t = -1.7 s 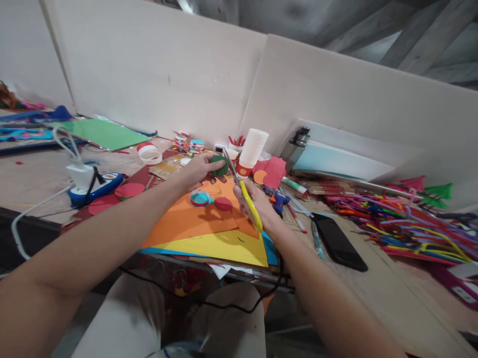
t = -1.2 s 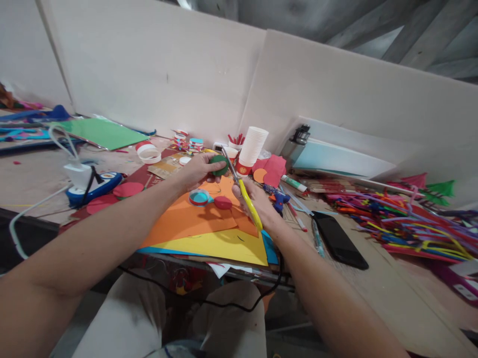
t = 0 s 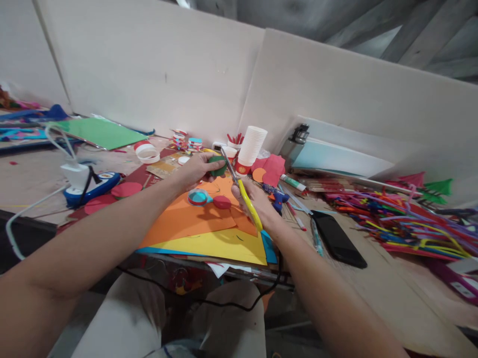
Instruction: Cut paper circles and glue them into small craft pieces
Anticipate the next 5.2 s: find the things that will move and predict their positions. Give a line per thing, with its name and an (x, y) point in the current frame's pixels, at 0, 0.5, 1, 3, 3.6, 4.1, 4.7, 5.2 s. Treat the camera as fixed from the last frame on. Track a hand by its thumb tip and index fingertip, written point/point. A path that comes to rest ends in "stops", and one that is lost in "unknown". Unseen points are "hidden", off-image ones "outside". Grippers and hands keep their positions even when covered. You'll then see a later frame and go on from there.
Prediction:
green paper circle: (217, 166) (216, 165) (216, 166) (214, 168) (212, 165) (217, 166) (229, 177) (229, 176)
yellow-handled scissors: (240, 186) (240, 186) (240, 186) (241, 189) (243, 200) stops
small red paper circle: (222, 202) (222, 202) (222, 202) (222, 202) (219, 203) (235, 174) hidden hidden
left hand: (230, 162)/(224, 167) (229, 163)/(223, 167) (229, 163)/(223, 168) (227, 168)/(217, 169) (222, 165)/(220, 164) (221, 161)/(220, 165) (233, 178)/(231, 179) (233, 177)/(228, 180)
right hand: (230, 189)/(237, 193) (230, 190)/(237, 194) (230, 191)/(235, 193) (231, 191)/(236, 192) (217, 206)/(218, 199) (242, 170)/(239, 179) (237, 175)/(234, 176) (231, 176)/(234, 177)

